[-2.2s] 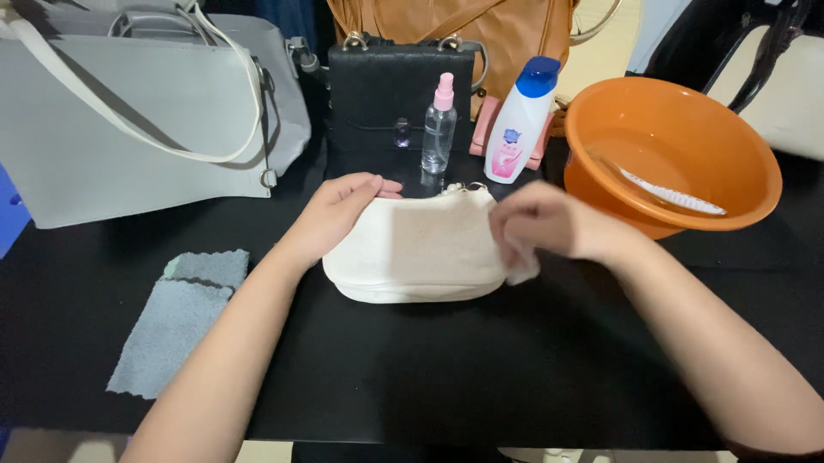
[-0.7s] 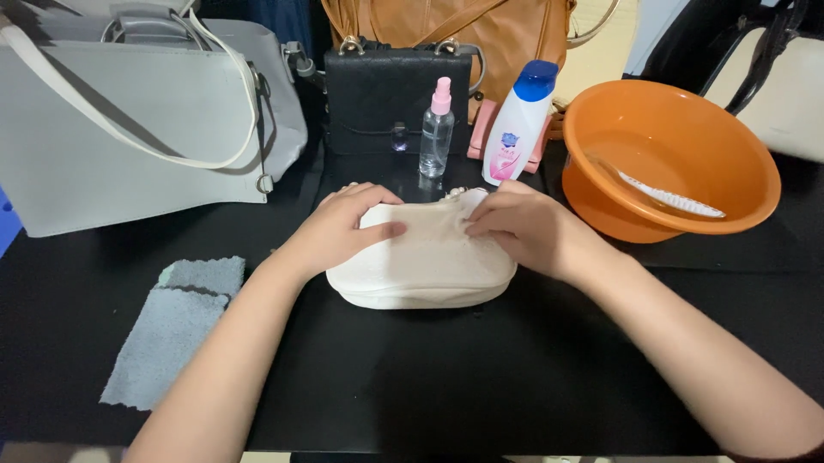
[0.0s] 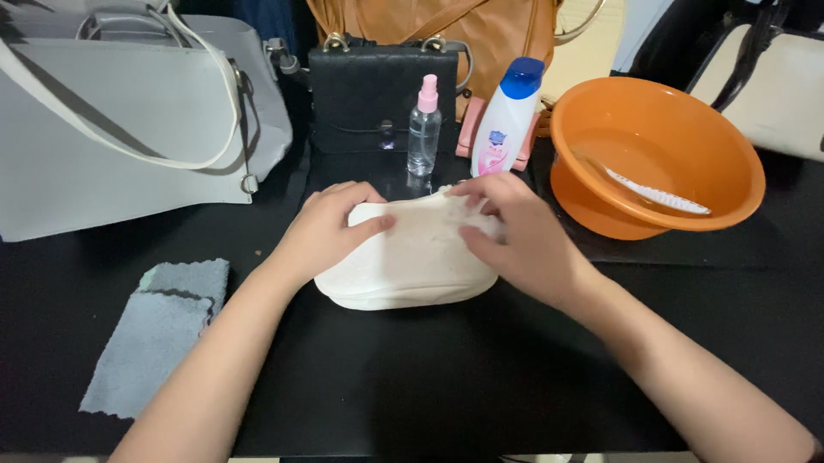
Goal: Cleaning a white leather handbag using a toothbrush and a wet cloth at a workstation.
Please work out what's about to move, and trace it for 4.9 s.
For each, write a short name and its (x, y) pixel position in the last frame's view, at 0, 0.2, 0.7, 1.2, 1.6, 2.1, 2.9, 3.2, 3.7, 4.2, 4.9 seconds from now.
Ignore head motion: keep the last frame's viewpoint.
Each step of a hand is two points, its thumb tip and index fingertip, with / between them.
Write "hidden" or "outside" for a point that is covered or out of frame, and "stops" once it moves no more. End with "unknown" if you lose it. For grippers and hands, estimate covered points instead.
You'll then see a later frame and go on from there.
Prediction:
white leather handbag with pearl strap: (407, 255) (405, 256) (403, 257) (412, 288) (404, 220) (390, 228) (378, 225) (390, 219) (430, 259) (416, 255) (411, 255)
white wet wipe: (476, 221) (475, 246) (441, 258) (435, 252) (456, 251) (470, 232) (464, 240) (457, 260) (419, 264) (389, 259) (354, 255)
left hand: (393, 220)/(387, 212) (390, 214)/(387, 211) (387, 212)/(386, 210) (432, 259)/(440, 237) (446, 278)/(457, 269) (475, 273)/(474, 277) (478, 285)/(479, 274) (460, 284)/(461, 273) (413, 291)/(417, 280) (380, 290)/(379, 280) (338, 283)/(359, 277)
right hand: (466, 237)/(453, 199) (469, 252)/(433, 225) (449, 262)/(430, 257) (452, 263)/(456, 255) (470, 226)/(460, 214) (484, 210)/(456, 207) (485, 220)/(449, 215) (475, 230)/(449, 218) (471, 234)/(447, 221) (468, 234)/(446, 220) (461, 233)/(442, 220)

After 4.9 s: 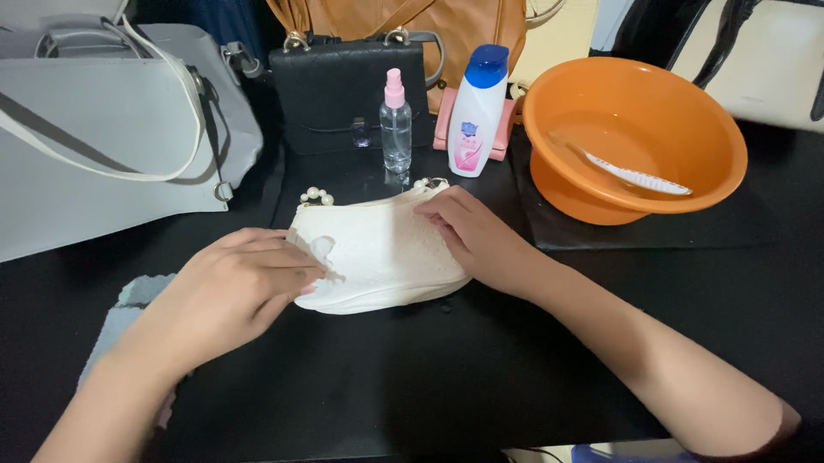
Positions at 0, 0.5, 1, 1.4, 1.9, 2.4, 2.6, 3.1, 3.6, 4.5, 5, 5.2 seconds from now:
white leather handbag with pearl strap: (384, 253) (373, 254) (370, 255) (375, 258) (373, 243) (371, 251) (363, 239) (370, 250) stops
white wet wipe: (322, 257) (286, 284) (323, 213) (308, 246) (360, 267) (435, 265) (386, 271) (294, 264) (269, 217) (339, 278) (452, 262) (464, 244)
left hand: (306, 287)/(328, 280) (268, 288)/(265, 286) (322, 236)/(321, 224) (287, 285)/(295, 275) (365, 331)/(374, 284) (434, 305)/(437, 310) (383, 321)/(390, 294) (273, 307)/(285, 289) (269, 235)/(263, 231) (342, 318)/(345, 319) (448, 282)/(450, 287) (468, 269)/(469, 273)
right hand: (435, 228)/(417, 216) (421, 259)/(401, 209) (406, 290)/(380, 243) (407, 311)/(381, 242) (411, 310)/(380, 242) (433, 310)/(400, 219) (434, 314)/(399, 216) (429, 308)/(391, 228) (426, 302)/(384, 246) (423, 299)/(384, 249) (460, 286)/(407, 219) (491, 259)/(419, 219)

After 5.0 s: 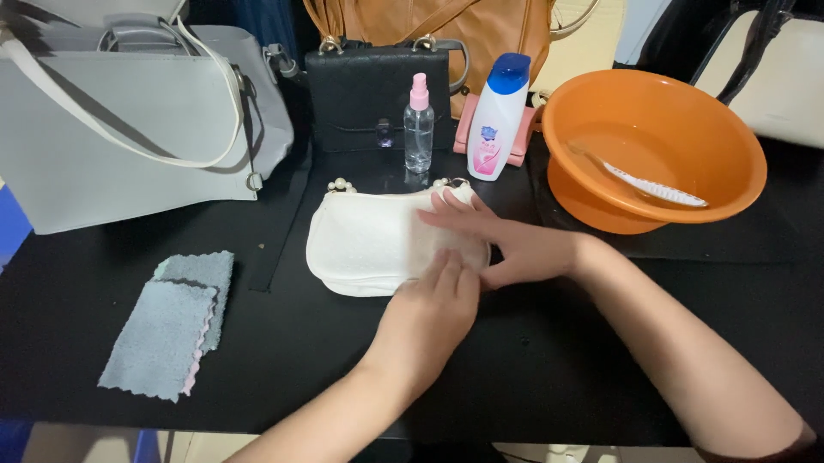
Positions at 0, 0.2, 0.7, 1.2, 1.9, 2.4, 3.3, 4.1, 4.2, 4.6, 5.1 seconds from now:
white leather handbag with pearl strap: (393, 240) (390, 242) (408, 244) (394, 243) (393, 242) (390, 241) (407, 224) stops
white wet wipe: (463, 258) (477, 242) (394, 212) (358, 193) (338, 192) (317, 184) (455, 223) hidden hidden hidden hidden
left hand: (459, 278)/(461, 282) (479, 266)/(480, 270) (399, 212)/(409, 206) (329, 195)/(335, 190) (321, 180)/(335, 189) (323, 165)/(336, 195) (458, 175)/(485, 141) (310, 111)/(315, 85) (309, 112)/(315, 87) (317, 123)/(329, 95) (325, 128)/(327, 109)
right hand: (470, 282)/(423, 216) (502, 259)/(435, 216) (464, 260)/(432, 208) (448, 274)/(419, 229) (451, 274)/(419, 236) (449, 275)/(420, 242) (433, 240)/(427, 152) (696, 3)/(710, 81) (706, 7)/(713, 84) (725, 12)/(717, 89) (733, 15)/(724, 82)

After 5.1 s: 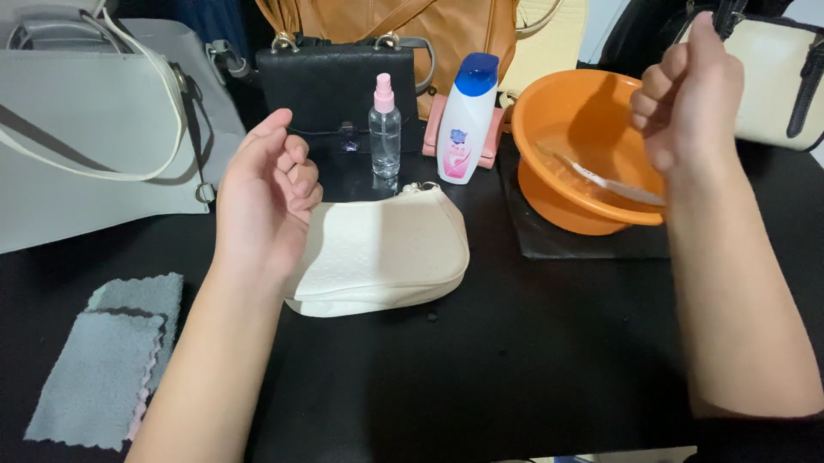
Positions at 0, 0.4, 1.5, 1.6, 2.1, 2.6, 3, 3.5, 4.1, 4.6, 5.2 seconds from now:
white leather handbag with pearl strap: (379, 255) (379, 255) (378, 243) (384, 238) (373, 219) (367, 201) (354, 176) (355, 196) (339, 253) (380, 259) (390, 275)
white wet wipe: hidden (655, 51) (637, 88) (640, 80) (481, 194) (482, 227) (468, 235) (452, 243) (473, 209) (486, 187) (478, 201)
left hand: (283, 137)/(285, 115) (393, 255)/(386, 177) (392, 190)/(346, 186) (387, 182)/(332, 188) (368, 163)/(321, 186) (286, 136)/(302, 161) (279, 152)/(307, 89) (341, 227)/(329, 111) (283, 229)/(323, 140) (281, 223)/(341, 154) (368, 206)/(361, 195)
right hand: (702, 18)/(694, 85) (637, 61)/(650, 7) (629, 99)/(624, 88) (648, 86)/(610, 82) (436, 219)/(435, 180) (450, 212)/(408, 182) (414, 243)/(418, 199) (399, 270)/(401, 216) (442, 188)/(436, 209) (450, 187)/(454, 200) (448, 203)/(449, 210)

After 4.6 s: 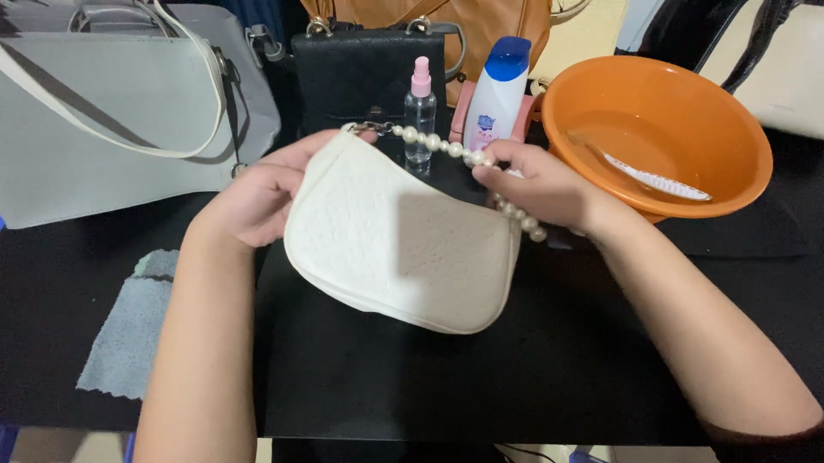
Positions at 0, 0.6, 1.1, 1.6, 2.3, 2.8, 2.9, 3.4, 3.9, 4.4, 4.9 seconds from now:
white leather handbag with pearl strap: (402, 242) (411, 259) (394, 269) (427, 229) (435, 237) stops
white wet wipe: (512, 175) (504, 190) (502, 191) (644, 105) (542, 134) (432, 146) (422, 152) (467, 171) (570, 124) (472, 177) (422, 161)
small torn strip of white wipe: hidden hidden hidden hidden hidden hidden hidden hidden (382, 132) (324, 198) (324, 198)
left hand: (309, 202)/(368, 138) (393, 189)/(386, 180) (379, 181)/(376, 194) (374, 156)/(383, 185) (472, 184)/(469, 159) (385, 128)/(389, 129) (368, 117)/(376, 122) (434, 192)/(415, 174) (384, 142)/(381, 165) (463, 198)/(469, 204) (413, 147)/(379, 141)
right hand: (475, 174)/(478, 188) (473, 191)/(473, 198) (472, 205)/(477, 183) (677, 92)/(634, 61) (553, 155)/(541, 97) (469, 156)/(466, 153) (470, 153)/(459, 176) (473, 153)/(465, 175) (558, 95)/(545, 81) (476, 171)/(468, 138) (460, 163)/(483, 170)

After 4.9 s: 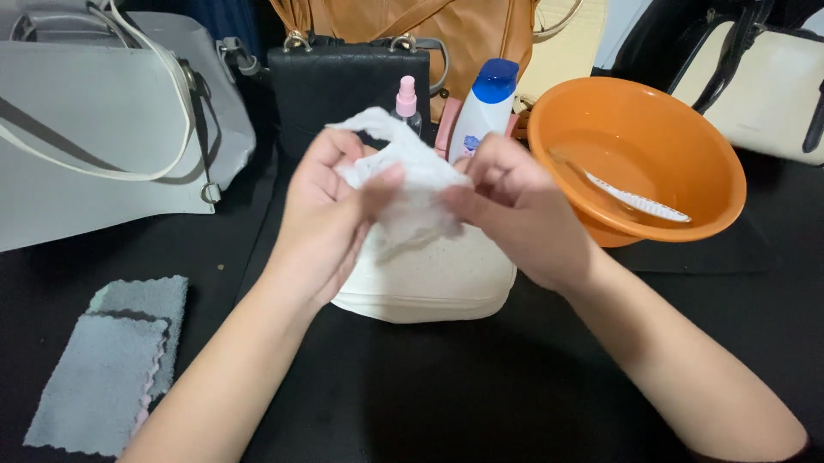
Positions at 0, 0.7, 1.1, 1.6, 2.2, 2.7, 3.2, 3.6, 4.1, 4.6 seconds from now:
white wet wipe: (409, 186) (448, 170) (433, 189) (422, 203) (407, 224) (437, 201) (424, 223) (421, 220) (429, 198) (445, 289)
left hand: (400, 173)/(364, 166) (442, 239)/(426, 136) (415, 187)/(432, 195) (378, 154)/(377, 189) (376, 155)/(402, 190) (340, 149)/(343, 203) (329, 146)/(362, 156) (327, 153)/(351, 164) (319, 131)/(310, 168) (434, 239)/(444, 186)
right hand: (449, 189)/(473, 196) (487, 160)/(453, 114) (445, 210)/(444, 154) (462, 165)/(462, 181) (442, 196)/(416, 190) (541, 129)/(523, 134) (478, 167)/(477, 155) (502, 144)/(503, 144) (544, 124)/(544, 123) (440, 262)/(436, 217)

